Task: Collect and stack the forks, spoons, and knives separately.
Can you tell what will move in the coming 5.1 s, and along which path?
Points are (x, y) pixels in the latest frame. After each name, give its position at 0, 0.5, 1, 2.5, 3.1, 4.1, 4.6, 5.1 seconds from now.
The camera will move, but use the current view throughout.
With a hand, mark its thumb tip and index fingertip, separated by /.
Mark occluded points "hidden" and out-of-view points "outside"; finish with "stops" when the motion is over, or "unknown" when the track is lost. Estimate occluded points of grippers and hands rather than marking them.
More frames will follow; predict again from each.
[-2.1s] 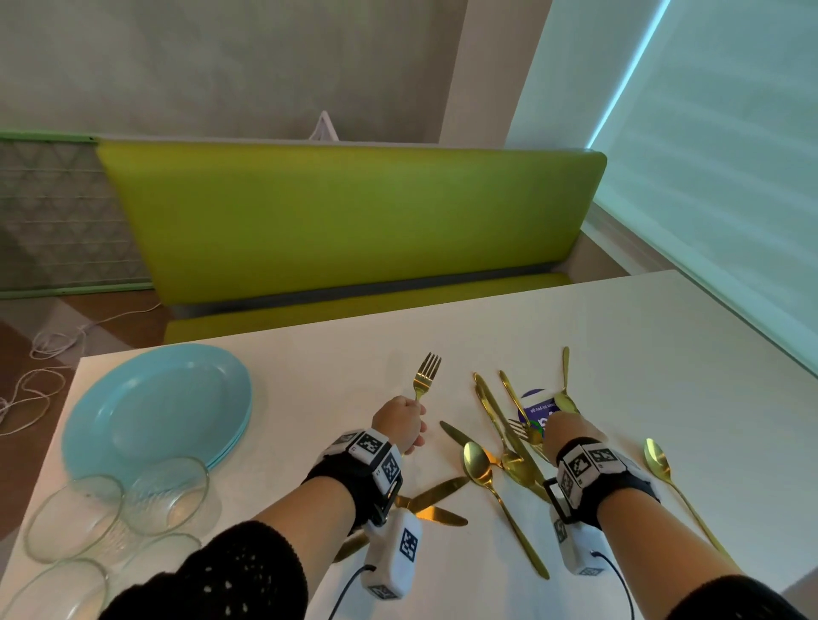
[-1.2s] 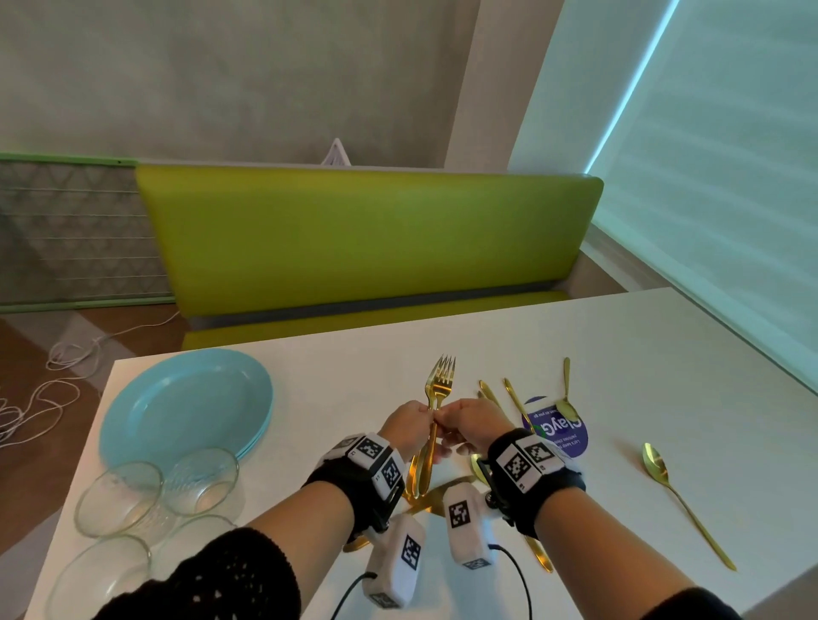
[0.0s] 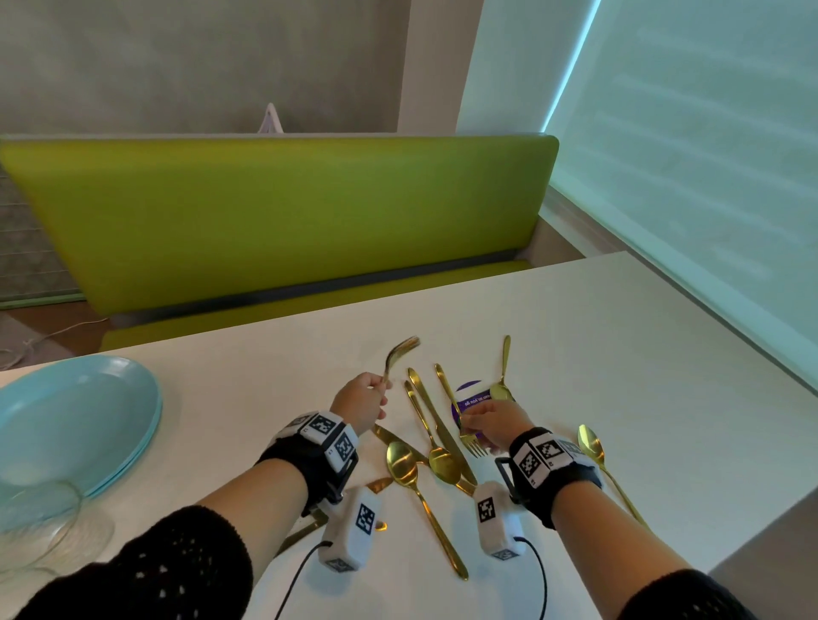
gold fork: (386, 376) (347, 386) (342, 373) hidden (387, 398) (326, 409) (309, 400) (333, 444)
gold fork: (456, 409) (456, 409) (450, 388) (406, 415) hidden hidden hidden hidden
gold spoon: (428, 432) (428, 432) (428, 432) (428, 432) (428, 432) (416, 419) (376, 446) (329, 483)
left hand: (379, 381)/(392, 386) (339, 393)/(352, 398) (338, 379)/(348, 381) (404, 434)/(416, 434) (382, 404)/(391, 410) (330, 417)/(330, 412) (306, 410)/(314, 409) (326, 480)/(328, 487)
right hand: (464, 417)/(459, 422) (474, 409)/(475, 411) (461, 400)/(469, 407) (405, 411)/(396, 412) (444, 395)/(442, 395) (423, 422)/(435, 424) (391, 427)/(390, 431) (342, 462)/(345, 455)

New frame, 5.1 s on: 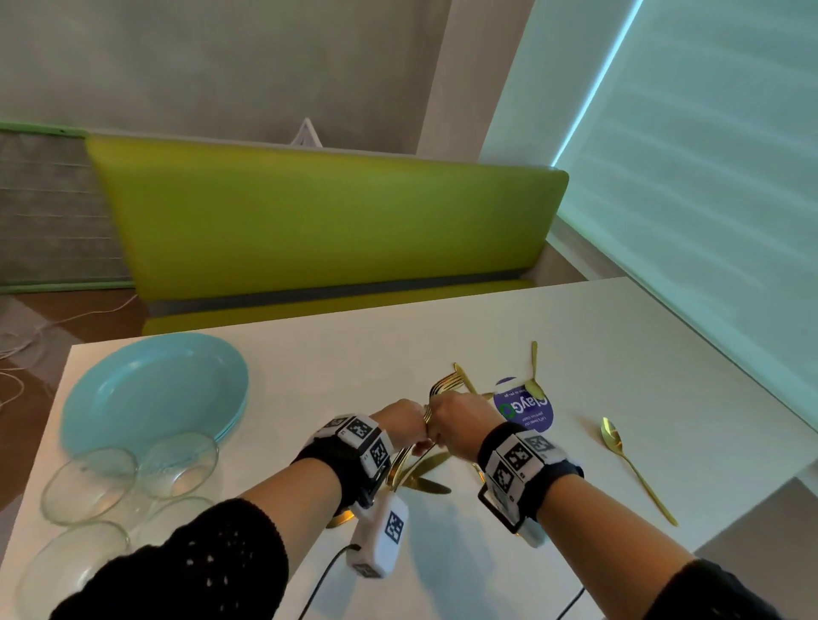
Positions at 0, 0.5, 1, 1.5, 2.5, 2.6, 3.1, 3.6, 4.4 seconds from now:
gold fork: (426, 412) (425, 403) (425, 395) (415, 405) (464, 388) (465, 385) (471, 381) (444, 384) (457, 376)
gold spoon: (428, 441) (466, 409) (448, 391) (436, 398) hidden hidden hidden hidden hidden
gold spoon: (480, 477) (480, 477) (480, 477) (478, 472) (474, 389) (474, 388) (477, 387) hidden hidden
left hand: (417, 442)/(427, 444) (446, 441)/(450, 433) (431, 415)/(436, 406) (415, 406)/(422, 405) (471, 388)/(479, 391) (474, 388)/(479, 388) (480, 394)/(483, 383) (452, 393)/(451, 384) (468, 384)/(469, 376)
right hand: (433, 427)/(430, 424) (451, 406)/(442, 406) (465, 420)/(463, 424) (480, 464)/(486, 461) (473, 387)/(475, 396) (476, 385)/(477, 393) (487, 370)/(492, 383) (544, 367)/(529, 353) (530, 368)/(525, 368)

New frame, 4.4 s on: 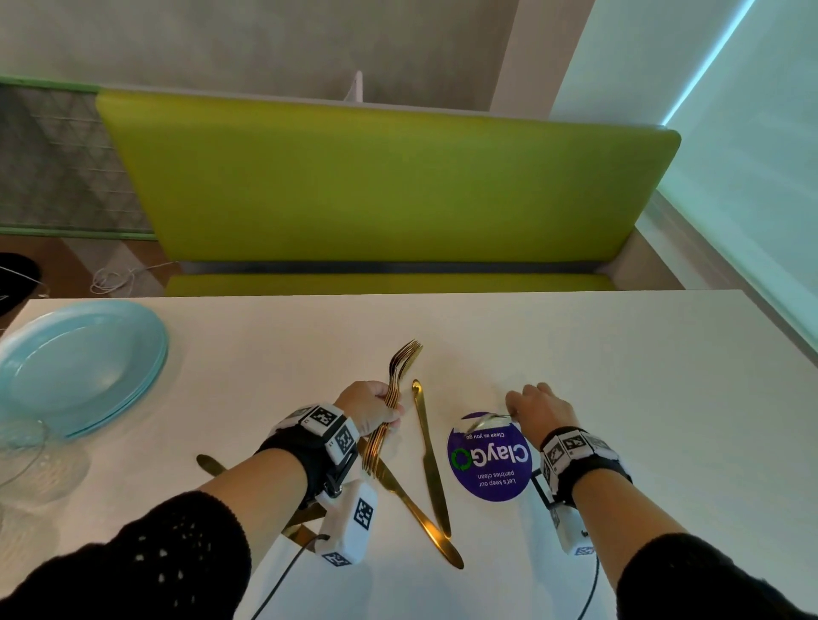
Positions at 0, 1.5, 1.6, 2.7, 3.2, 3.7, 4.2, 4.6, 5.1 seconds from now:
gold fork: (389, 403) (443, 442) (455, 446) (465, 464) (302, 493) outside outside outside outside
gold spoon: (509, 417) (448, 446) (459, 451) hidden hidden hidden hidden hidden hidden
gold spoon: (608, 600) (608, 600) (608, 600) (583, 555) (283, 530) outside hidden hidden hidden
left hand: (401, 415)/(405, 405) (454, 472)/(461, 446) (467, 473)/(473, 447) (474, 483)/(477, 456) (312, 518)/(325, 497) outside outside outside outside
right hand: (515, 406)/(512, 403) (454, 442)/(445, 453) (467, 446)/(459, 458) (569, 536)/(584, 564) (329, 490)/(319, 502) outside outside outside outside

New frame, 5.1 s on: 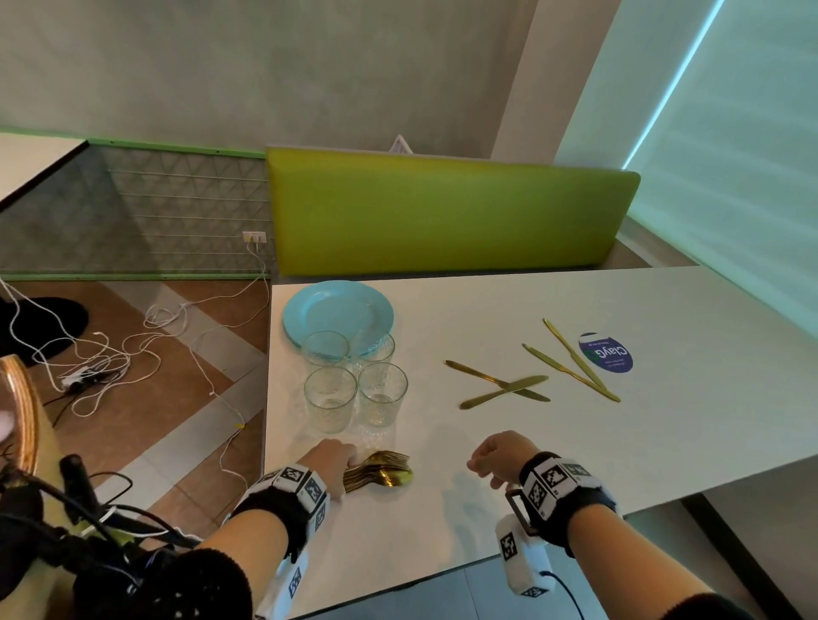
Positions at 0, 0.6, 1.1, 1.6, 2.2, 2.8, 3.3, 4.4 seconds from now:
gold fork: (353, 476) (384, 459) hidden hidden hidden hidden hidden hidden
gold knife: (504, 391) (504, 391) (504, 391) (504, 391) (501, 398) (469, 358) (453, 345) (497, 368)
gold knife: (497, 381) (497, 381) (497, 381) (497, 381) (497, 381) (497, 381) (475, 370) (514, 343)
left hand: (344, 496)/(350, 458) (386, 456)/(374, 451) (488, 399)/(482, 393) (494, 399)/(486, 391) (484, 394)/(480, 392) (481, 351)/(475, 355) (463, 334)/(461, 339) (498, 352)/(509, 358)
right hand: (468, 461)/(475, 464) (476, 451)/(481, 453) (559, 406)/(565, 414) (572, 370)/(574, 378) (554, 388)/(558, 390) (510, 375)/(506, 374) (494, 371)/(493, 377) (508, 340)/(505, 347)

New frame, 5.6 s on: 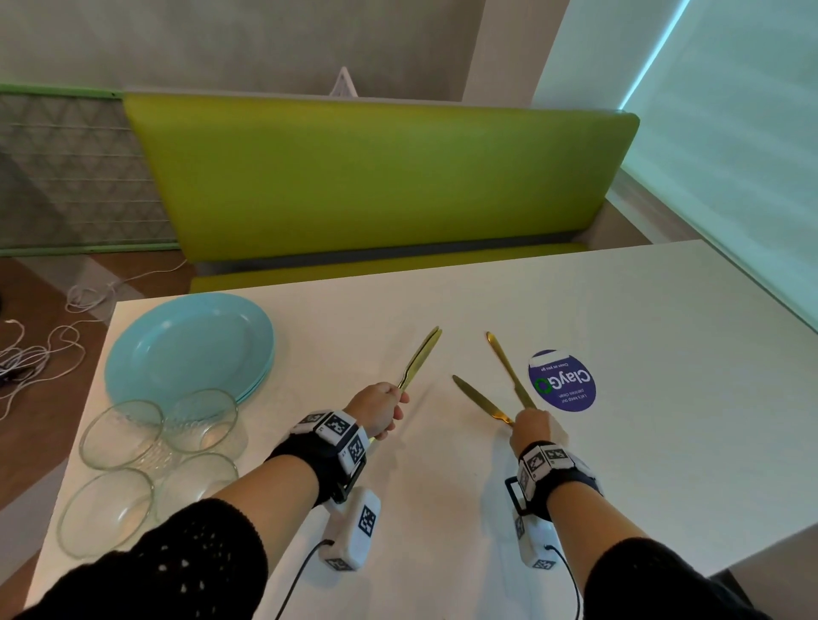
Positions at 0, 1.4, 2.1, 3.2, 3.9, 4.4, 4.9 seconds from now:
gold knife: (401, 387) (419, 363) (406, 355) (389, 363) (323, 559) outside outside
gold knife: (509, 421) (425, 359) hidden hidden hidden hidden hidden
gold knife: (515, 380) (515, 380) (505, 356) (467, 373) (343, 544) hidden hidden
left hand: (393, 389)/(406, 404) (415, 366)/(425, 374) (406, 356)/(411, 359) (388, 368)/(394, 365) (334, 545)/(351, 557) outside outside
right hand: (525, 427)/(525, 426) (422, 367)/(420, 379) (507, 368)/(511, 378) (464, 367)/(454, 366) (371, 596)/(361, 594) outside outside

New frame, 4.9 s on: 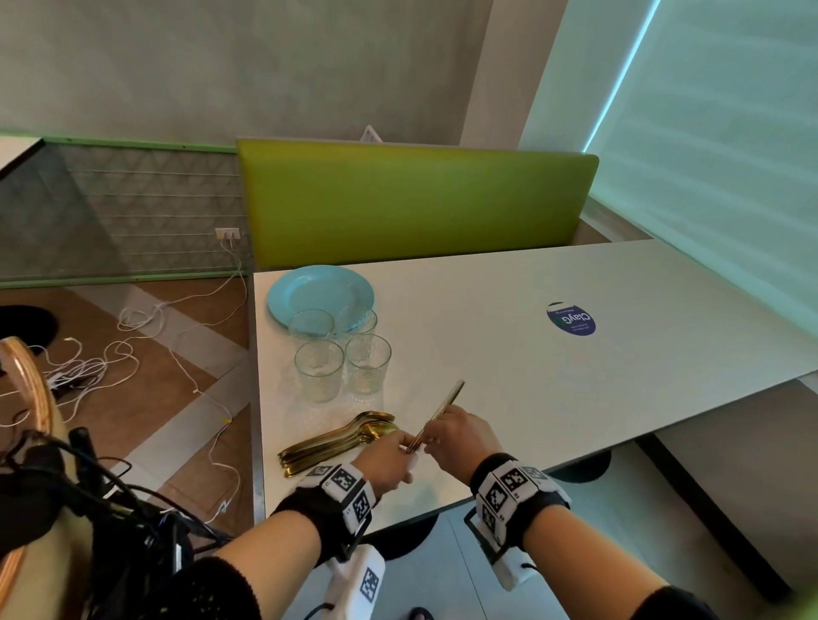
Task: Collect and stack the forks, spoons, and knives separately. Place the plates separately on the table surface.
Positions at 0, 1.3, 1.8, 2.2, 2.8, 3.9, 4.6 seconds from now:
gold knife: (422, 436) (358, 465) (352, 464) stops
stack of light blue plates: (321, 298) (321, 298) (321, 298) (321, 298) (321, 298) (332, 256) (388, 258)
left hand: (415, 452)/(420, 446) (334, 458)/(365, 437) (320, 461)/(327, 459) (356, 365)/(350, 360) (282, 270)/(270, 261) (286, 262)/(278, 248) (323, 239)/(330, 249)
right hand: (424, 446)/(422, 441) (449, 426)/(450, 423) (439, 413)/(441, 412) (424, 368)/(427, 370) (392, 278)/(399, 280) (374, 263)/(383, 257) (454, 276)/(466, 266)

